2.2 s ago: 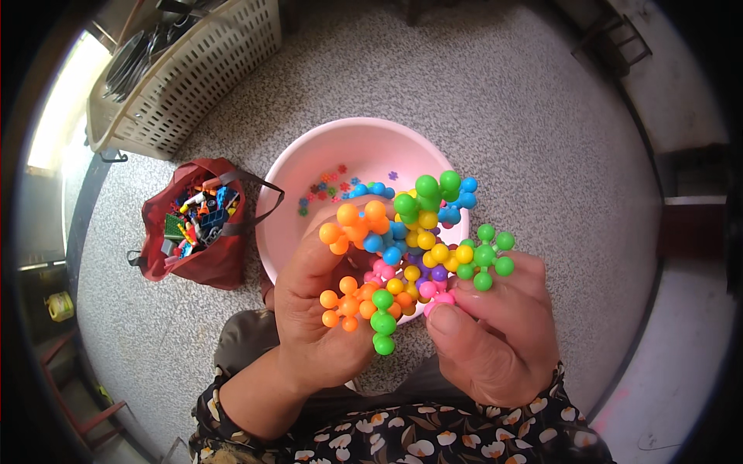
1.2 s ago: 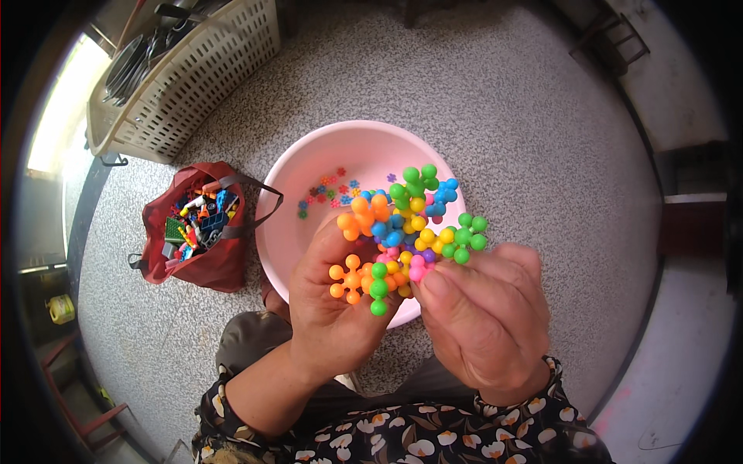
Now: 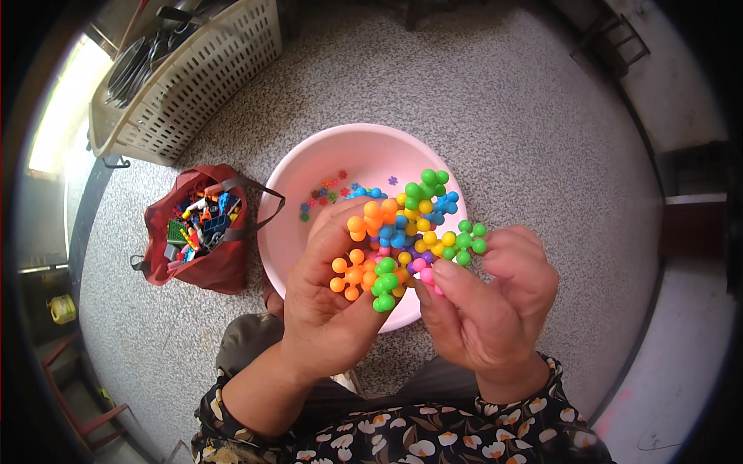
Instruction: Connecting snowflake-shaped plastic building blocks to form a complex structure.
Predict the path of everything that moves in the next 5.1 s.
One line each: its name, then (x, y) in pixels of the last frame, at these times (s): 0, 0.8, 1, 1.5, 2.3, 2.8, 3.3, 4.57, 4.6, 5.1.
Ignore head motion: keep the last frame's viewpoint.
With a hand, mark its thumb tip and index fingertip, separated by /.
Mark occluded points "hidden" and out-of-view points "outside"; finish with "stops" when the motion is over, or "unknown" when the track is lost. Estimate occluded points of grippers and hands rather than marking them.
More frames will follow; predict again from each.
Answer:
multicolored snowflake block structure: (403, 238) (397, 234) (385, 229) (384, 268) (362, 287) (371, 250) (366, 246) (364, 263) (367, 263) (376, 260)
pink snowflake block: (427, 275) (421, 269) (430, 281) (482, 216) (459, 250) (453, 234) (443, 292) (449, 285) (449, 284) (410, 292)
left hand: (399, 286)/(383, 209) (406, 288)/(368, 206) (392, 271)/(364, 199) (344, 283)/(408, 227) (330, 316)/(353, 229) (345, 264)/(356, 228) (353, 297)/(354, 243) (393, 384)/(387, 265) (397, 381)/(388, 265) (398, 357)/(371, 246)
right hand: (428, 283)/(442, 270) (430, 277)/(435, 252) (436, 285)/(446, 260) (484, 230)/(481, 204) (468, 261)/(454, 241) (459, 247)/(452, 221) (432, 304)/(441, 277) (438, 297)/(445, 277) (439, 298)/(447, 279) (429, 319)/(418, 295)

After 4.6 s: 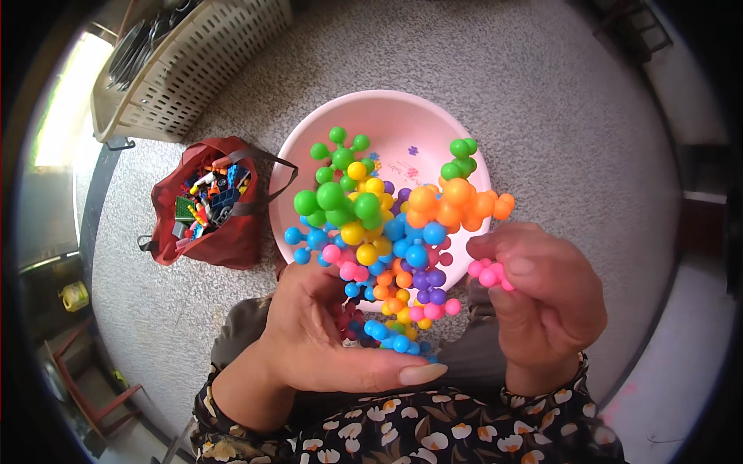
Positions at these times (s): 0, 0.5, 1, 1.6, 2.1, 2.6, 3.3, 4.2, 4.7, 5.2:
multicolored snowflake block structure: (392, 244) (401, 239) (392, 233) (388, 228) (395, 221) (394, 220) (406, 196) (396, 195) (395, 198) (389, 194)
pink snowflake block: (492, 274) (443, 280) (434, 270) (426, 270) (423, 263) (424, 247) (437, 235) (427, 244) (424, 242) (420, 238)
left hand: (422, 387)/(418, 246) (423, 353)/(396, 221) (405, 280)/(401, 226) (395, 263)/(392, 221) (395, 245)/(401, 241) (389, 228)/(363, 209) (426, 317)/(415, 236) (412, 290)/(402, 227) (408, 282)/(403, 224) (399, 266)/(397, 219)
right hand: (477, 289)/(491, 267) (463, 312)/(455, 286) (448, 290)/(441, 271) (448, 277)/(438, 259) (434, 272)/(435, 263) (442, 250)/(443, 237) (456, 244)/(458, 226) (439, 255)/(442, 243) (433, 249)/(440, 234) (431, 252)/(438, 231)

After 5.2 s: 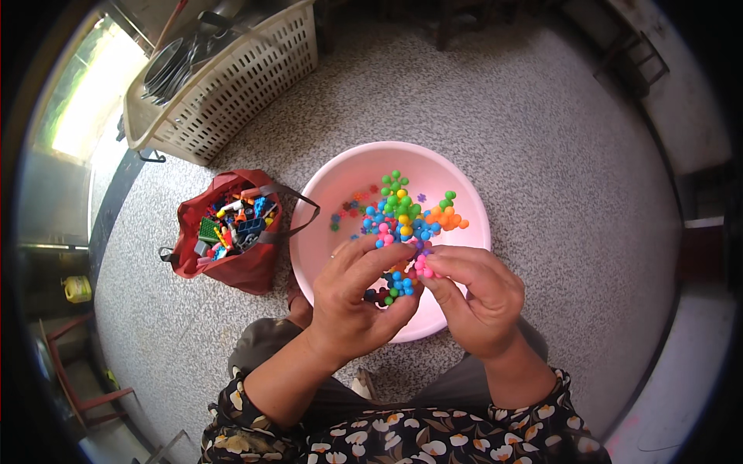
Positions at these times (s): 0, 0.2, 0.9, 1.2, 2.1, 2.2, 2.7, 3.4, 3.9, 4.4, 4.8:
multicolored snowflake block structure: (403, 234) (403, 236) (402, 236) (402, 236) (400, 240) (402, 239) (384, 228) (213, 221) (218, 216) (289, 223) (325, 282)
pink snowflake block: (424, 267) (424, 269) (422, 268) (422, 266) (425, 269) (426, 269) (389, 232) hidden hidden (237, 227) (265, 261)
pink snowflake block: hidden hidden hidden hidden hidden hidden (421, 218) (421, 218) (415, 226) (409, 235) (430, 225)
left hand: (407, 289)/(408, 253) (409, 292)/(407, 254) (410, 292)/(409, 255) (410, 291)/(409, 254) (411, 296)/(409, 260) (413, 296)/(412, 261) (385, 276)/(379, 226) (179, 253)/(216, 201) (213, 229)/(254, 195) (227, 277)/(305, 224) (288, 300)/(343, 292)
right hand: (432, 278)/(437, 261) (434, 276)/(438, 259) (433, 272)/(435, 260) (432, 274)/(435, 258) (436, 274)/(439, 259) (436, 274)/(439, 261) (469, 247)/(473, 225) (427, 265)/(428, 257) (418, 230)/(415, 219) (400, 241)/(402, 232) (438, 218)/(437, 204)

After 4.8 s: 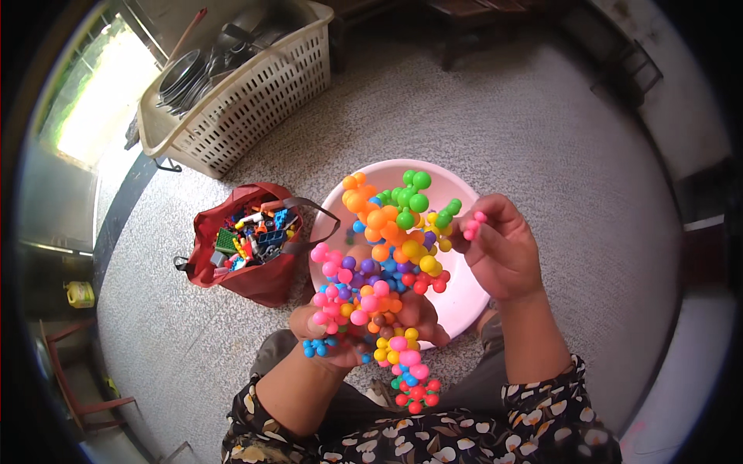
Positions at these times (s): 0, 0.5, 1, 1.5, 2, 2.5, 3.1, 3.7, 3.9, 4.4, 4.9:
multicolored snowflake block structure: (383, 276) (452, 270) (461, 277) (440, 276) (444, 267) (444, 266) (447, 263) (438, 253) (389, 235) (269, 249) (326, 259)
pink snowflake block: (326, 258) (410, 244) (424, 251) hidden hidden hidden hidden hidden hidden hidden hidden
pink snowflake block: (475, 225) (541, 253) (544, 250) (527, 262) (524, 271) (516, 269) (518, 266) (501, 260) (428, 213) hidden hidden
blue snowflake block: (448, 243) (448, 243) (448, 243) (448, 243) (448, 243) (448, 243) (448, 243) (448, 243) (448, 243) (448, 243) (436, 259)
left hand: (351, 292)/(397, 285) (400, 292)/(454, 317) (444, 330)/(467, 262) (443, 365)/(455, 274) (439, 319)/(432, 258) (447, 303)/(448, 273) (452, 296)/(453, 275) (434, 276)/(441, 248) (342, 239)/(400, 204) (275, 211)/(340, 179) (274, 206)/(332, 186)
right hand: (470, 224)/(468, 212) (535, 263)/(524, 246) (529, 274)/(528, 245) (509, 285)/(518, 260) (494, 302)/(513, 274) (491, 296)/(510, 277) (492, 288)/(507, 273) (488, 283)/(503, 261) (513, 229)/(507, 220) (442, 271)/(441, 267) (441, 266)/(438, 259)

